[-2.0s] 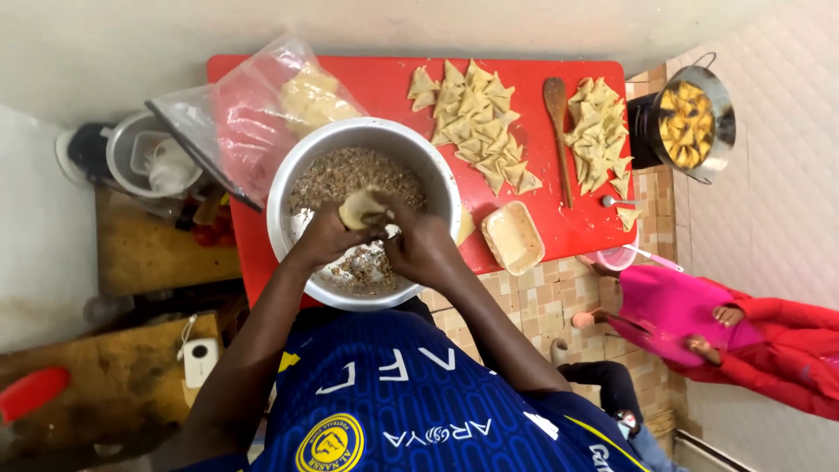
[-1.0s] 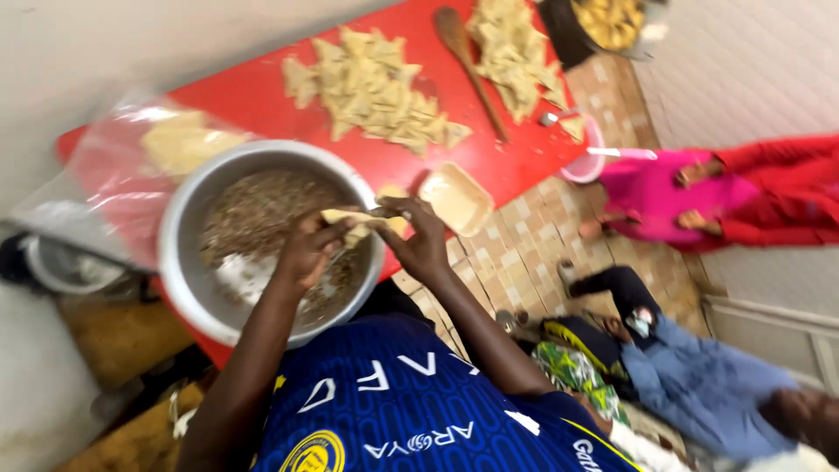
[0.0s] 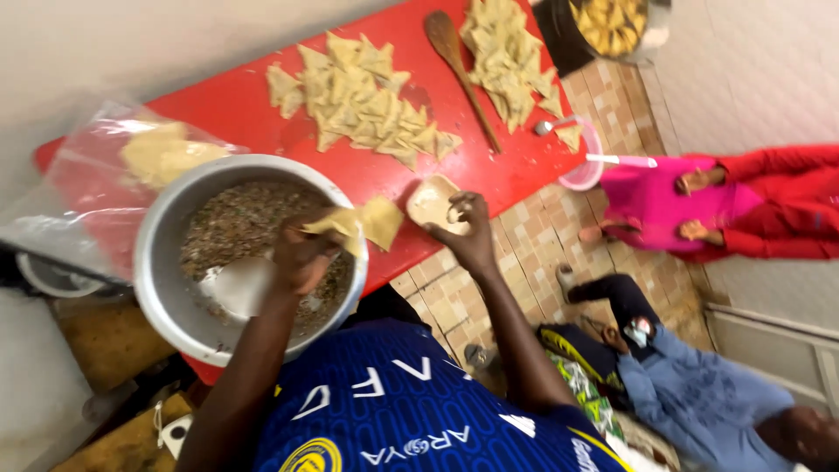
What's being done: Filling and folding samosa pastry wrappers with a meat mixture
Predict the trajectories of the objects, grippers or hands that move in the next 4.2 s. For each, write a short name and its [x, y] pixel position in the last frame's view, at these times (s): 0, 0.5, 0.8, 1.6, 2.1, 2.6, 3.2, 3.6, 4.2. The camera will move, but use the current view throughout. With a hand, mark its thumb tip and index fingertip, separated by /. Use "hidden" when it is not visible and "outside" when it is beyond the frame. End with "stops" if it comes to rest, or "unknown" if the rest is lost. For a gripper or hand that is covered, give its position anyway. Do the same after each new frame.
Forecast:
samosa pastry wrapper: [340, 227] [324, 217] [366, 212] hidden hidden hidden hidden hidden hidden
samosa pastry wrapper: hidden hidden hidden [371, 214] [373, 219] [371, 180] [342, 228] [293, 245] [209, 304]
left hand: [341, 237]/[337, 216] [325, 217]/[324, 202] [361, 212]/[352, 187] [383, 123]/[374, 105] [331, 219]/[329, 207] [401, 281]/[403, 255] [330, 238]/[320, 220] [294, 258]/[260, 239] [226, 332]/[193, 283]
right hand: [424, 233]/[452, 225] [311, 260]/[327, 238] [358, 231]/[383, 198] [375, 244]/[368, 227] [378, 230]/[376, 227] [383, 190]/[374, 175] [347, 236]/[351, 210] [306, 256]/[295, 235] [319, 269]/[313, 261]

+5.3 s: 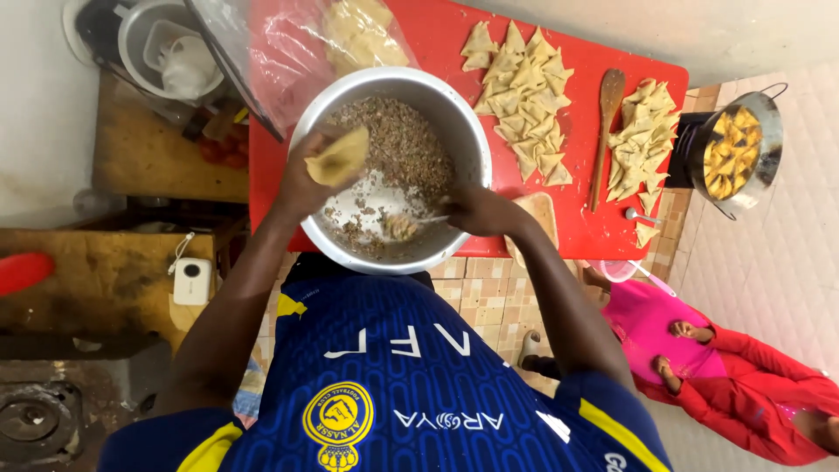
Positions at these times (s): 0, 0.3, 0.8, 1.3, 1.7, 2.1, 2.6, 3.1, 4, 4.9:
samosa pastry wrapper: [338, 159] [371, 162] [360, 178] [393, 175] [406, 168] [419, 179] [467, 203] [479, 194] [470, 230] [536, 95]
metal filling spoon: [419, 223] [436, 173] [411, 199] [396, 214] stops
left hand: [362, 174]/[344, 133] [390, 204]/[382, 159] [375, 210]/[365, 165] [409, 213]/[399, 190] [416, 207]/[413, 194] [431, 205]/[433, 201] [468, 197]/[484, 183] [479, 203]/[480, 185] [475, 231]/[484, 206] [536, 105]/[526, 105]
right hand: [441, 218]/[443, 216] [451, 192]/[453, 189] [401, 200]/[402, 200] [425, 172]/[436, 178] [420, 208]/[412, 162] [432, 195]/[450, 174] [470, 221]/[485, 206] [504, 261]/[513, 247] [478, 265]/[511, 228] [515, 232]/[519, 226]

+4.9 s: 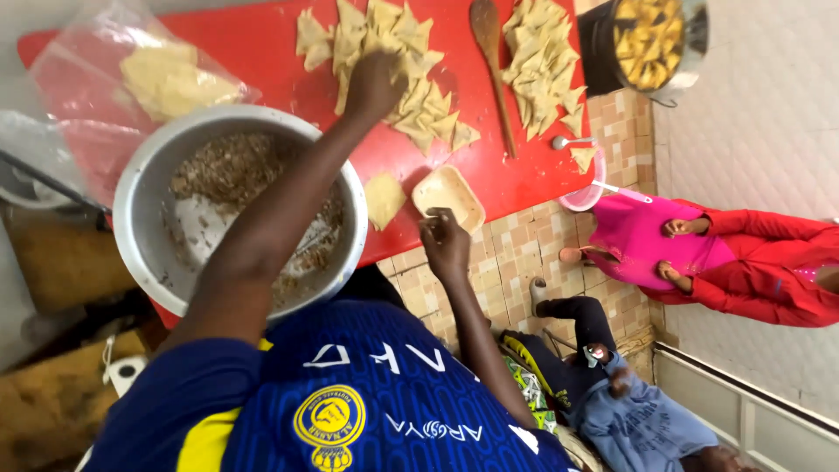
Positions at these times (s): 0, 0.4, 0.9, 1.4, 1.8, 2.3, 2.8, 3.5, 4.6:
samosa pastry wrapper: [383, 199] [383, 199] [377, 194] [372, 207] [311, 217] [251, 240] [182, 282] [76, 274] [140, 265]
metal filling spoon: [312, 241] [312, 241] [312, 241] [312, 241] [312, 241] [312, 241] [312, 241] hidden [195, 248]
left hand: [400, 80]/[389, 84] [386, 112]/[381, 90] [331, 210]/[333, 193] [349, 234]/[354, 214] [337, 228]/[337, 175] [268, 225]/[247, 197] [244, 318]/[204, 213] [154, 268]/[98, 236] [208, 268]/[170, 217]
right hand: [419, 225]/[424, 217] [373, 224]/[373, 208] [375, 220]/[376, 198] [391, 191]/[392, 178] [363, 190]/[374, 174] [271, 218]/[274, 197] [196, 214]/[196, 201] [285, 229]/[278, 216] [244, 246]/[240, 239]

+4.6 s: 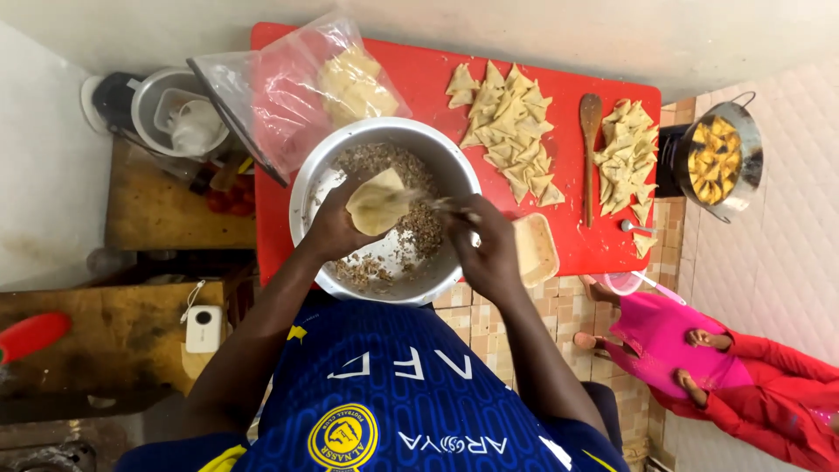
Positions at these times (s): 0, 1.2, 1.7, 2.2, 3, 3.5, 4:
samosa pastry wrapper: [378, 203] [382, 200] [385, 207] [398, 188] [409, 230] [459, 230] [464, 222]
metal filling spoon: [427, 202] [429, 182] [385, 251] stops
left hand: [387, 228]/[378, 179] [397, 224]/[396, 172] [407, 235]/[399, 168] [420, 225]/[407, 200] [430, 252]/[442, 232] [467, 234]/[466, 224] [471, 227]/[471, 210]
right hand: [448, 215]/[446, 208] [436, 204]/[434, 203] [406, 201]/[417, 176] [431, 240]/[425, 216] [429, 242]/[431, 228] [498, 254]/[510, 241] [505, 275]/[510, 269]

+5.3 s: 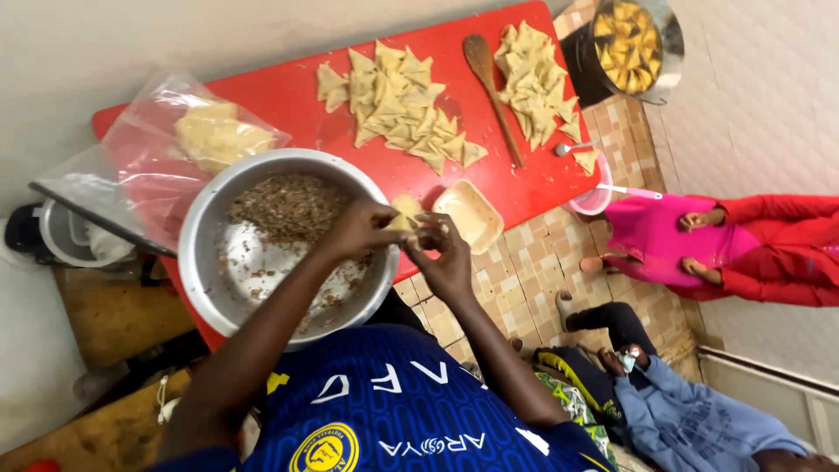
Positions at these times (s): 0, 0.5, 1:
samosa pastry wrapper: [401, 220] [398, 103] hidden
left hand: [406, 237]/[402, 224] [421, 135]/[404, 112] [368, 189]/[359, 166]
right hand: [406, 239]/[421, 215] [417, 248]/[408, 231] [414, 204]/[412, 199]

